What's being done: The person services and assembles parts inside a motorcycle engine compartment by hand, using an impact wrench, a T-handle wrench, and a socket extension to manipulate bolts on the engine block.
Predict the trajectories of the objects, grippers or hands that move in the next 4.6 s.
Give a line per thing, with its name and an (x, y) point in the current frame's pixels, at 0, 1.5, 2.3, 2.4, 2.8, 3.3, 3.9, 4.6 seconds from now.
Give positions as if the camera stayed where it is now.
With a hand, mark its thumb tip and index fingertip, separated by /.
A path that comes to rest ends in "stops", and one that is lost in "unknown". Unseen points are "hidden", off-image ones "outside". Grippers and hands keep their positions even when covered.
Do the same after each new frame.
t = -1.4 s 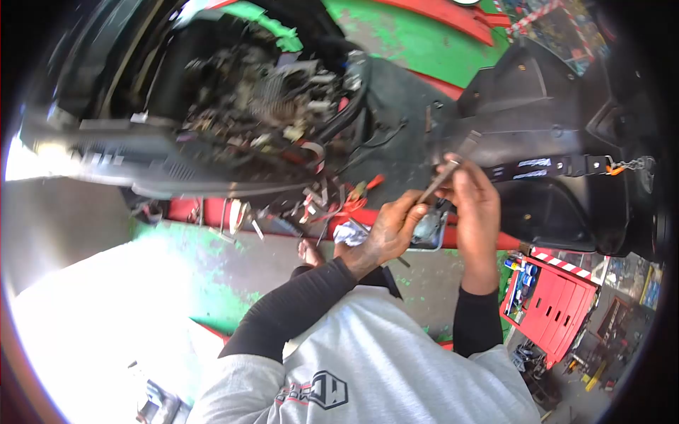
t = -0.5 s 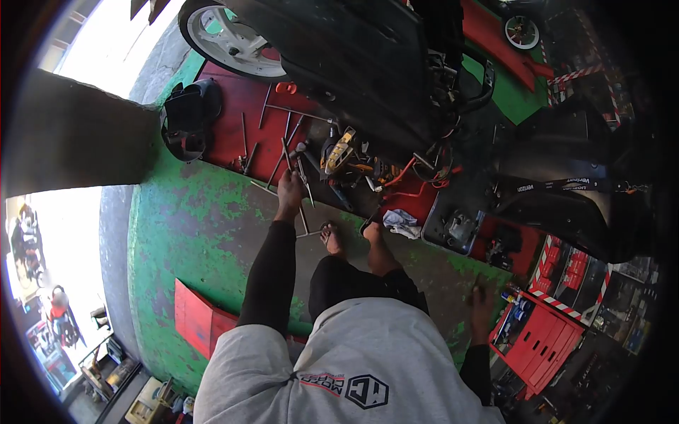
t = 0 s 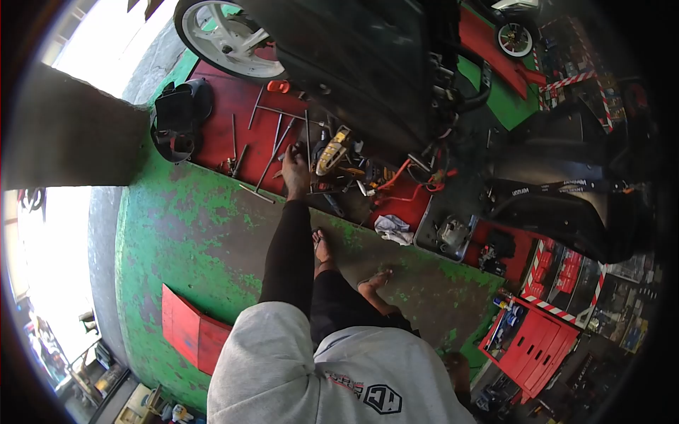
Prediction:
short dark metal extension bit: hidden (519, 327) (537, 328) (543, 332) (512, 338) (517, 332) (508, 343) (462, 373)
red tool cabinet drawer: hidden (553, 368) (539, 354) (538, 351) (538, 351) (538, 351) (538, 351) hidden
silver L-shaped socket wrench: hidden hidden (568, 361) (568, 361) (568, 361) (568, 356) (576, 361) (552, 362)
left hand: (298, 153)/(290, 144) (517, 330)/(519, 326) (535, 332)/(537, 330) (542, 335)/(543, 332) (512, 342)/(512, 339) (516, 336)/(515, 333) (507, 348)/(505, 346) (465, 377)/(459, 376)
right hand: (449, 358)/(448, 356) (541, 361)/(541, 358) (540, 356)/(541, 352) (545, 357)/(546, 354) (539, 345)/(539, 343) (541, 345)/(542, 344) (549, 352)/(546, 351) (527, 337)/(526, 338)

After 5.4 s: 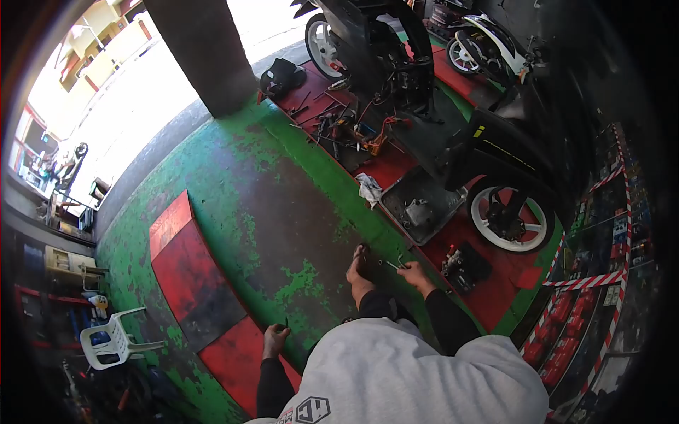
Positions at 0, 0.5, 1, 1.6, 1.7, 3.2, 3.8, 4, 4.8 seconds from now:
short dark metal extension bit: (285, 323) (258, 323) (288, 152) (327, 112) (328, 115) (459, 130) stops
silver L-shaped socket wrench: (393, 265) (345, 132) (306, 46) (305, 5) (309, 4) (450, 79) (439, 78) stops
left hand: (288, 329)/(285, 328) (261, 289)/(259, 293) (279, 92)/(280, 92) (297, 28)/(300, 27) (297, 28)/(300, 25) outside outside outside outside
right hand: (397, 269)/(399, 271) (355, 157)/(360, 156) (326, 85)/(323, 85) (333, 37)/(335, 35) (337, 36)/(339, 33) (450, 98)/(448, 100) (438, 91)/(437, 93) (435, 90)/(434, 92) (434, 84)/(434, 87)

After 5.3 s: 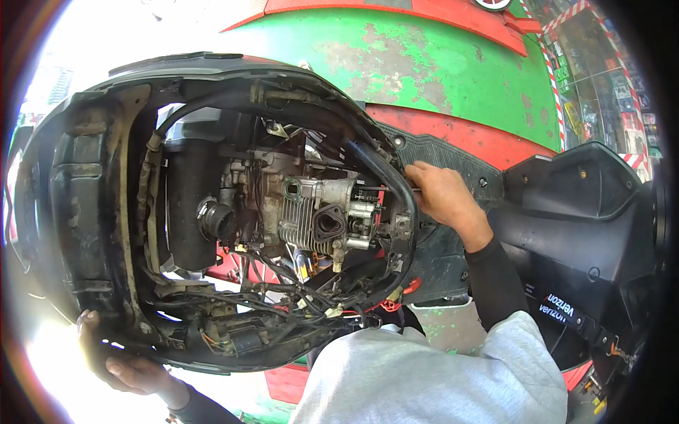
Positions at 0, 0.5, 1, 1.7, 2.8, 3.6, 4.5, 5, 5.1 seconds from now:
silver L-shaped socket wrench: (414, 190) (384, 190) (378, 189) (436, 199) (416, 194) (417, 190) stops
left hand: (104, 361)/(79, 324) (104, 360)/(77, 319) (101, 355)/(76, 320) (101, 351)/(73, 332) (98, 345)/(79, 321) (98, 350)/(80, 323) stops
right hand: (412, 191)/(413, 183) (403, 191)/(405, 182) (396, 198)/(395, 191) (461, 171)/(459, 171) (412, 195)/(411, 182) (423, 187)/(417, 171) stops

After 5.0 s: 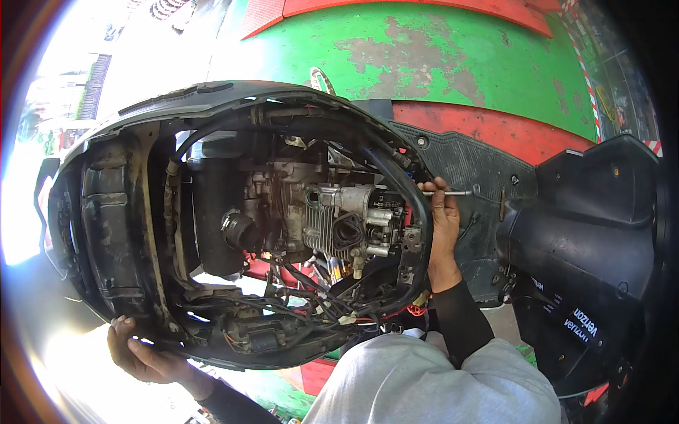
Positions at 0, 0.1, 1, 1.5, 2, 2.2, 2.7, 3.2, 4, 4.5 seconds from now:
silver L-shaped socket wrench: (439, 193) (442, 194) (443, 200) (448, 196) (461, 200) (466, 199) (505, 224) (514, 375) (487, 310) (479, 331)
long engine bolt: hidden hidden hidden hidden hidden hidden (442, 202) (474, 323) (470, 296) hidden
left hand: (128, 345)/(109, 324) (127, 346)/(109, 323) (128, 346)/(111, 324) (128, 347)/(111, 325) (129, 347)/(113, 325) (129, 347)/(113, 325) (127, 344)/(110, 322) (132, 342)/(126, 319) (136, 344)/(117, 329) (135, 348)/(115, 332)
right hand: (441, 192)/(434, 182) (443, 191)/(435, 178) (414, 189)/(403, 190) (424, 189)/(412, 188) (443, 192)/(436, 187) (450, 192)/(444, 188) (498, 216)/(491, 208) (507, 371)/(512, 361) (488, 304)/(488, 303) (457, 332)/(459, 326)

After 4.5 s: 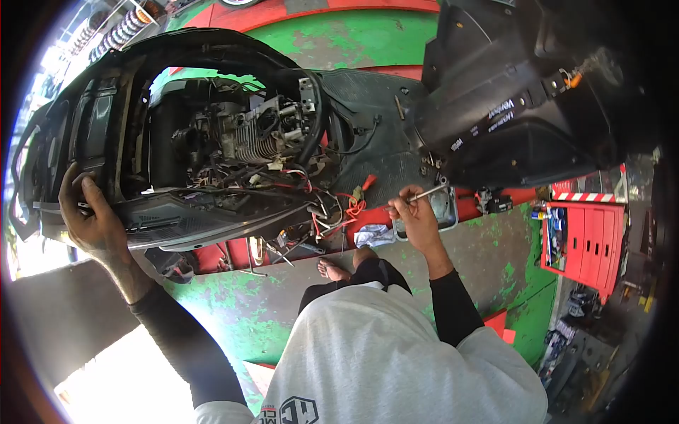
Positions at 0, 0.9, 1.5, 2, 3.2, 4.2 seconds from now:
silver L-shaped socket wrench: (422, 195) (340, 82) (331, 84) (327, 81) (333, 78) (332, 90)
left hand: (84, 180)/(73, 165) (76, 189)/(69, 180) stops
right hand: (399, 199)/(400, 196) (327, 81)/(321, 77) (313, 85)/(309, 84) (308, 82)/(307, 78) (330, 76)/(322, 72) (321, 90)/(313, 87)

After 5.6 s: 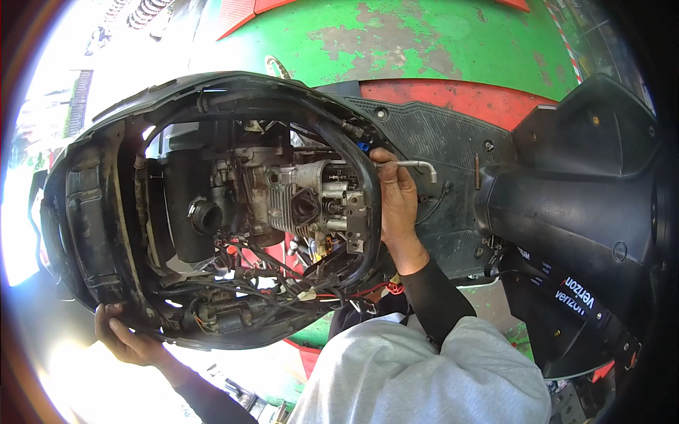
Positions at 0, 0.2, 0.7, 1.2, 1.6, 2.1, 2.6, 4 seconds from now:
silver L-shaped socket wrench: (399, 163) (398, 158) (400, 165) (402, 160) (401, 161) (403, 160) (403, 163) (439, 171)
right hand: (389, 167)/(373, 157) (399, 161)/(381, 149) (390, 167)/(378, 150) (395, 160)/(384, 143) (390, 162)/(383, 144) (397, 160)/(383, 150) (381, 161)/(368, 154) (419, 157)/(391, 158)

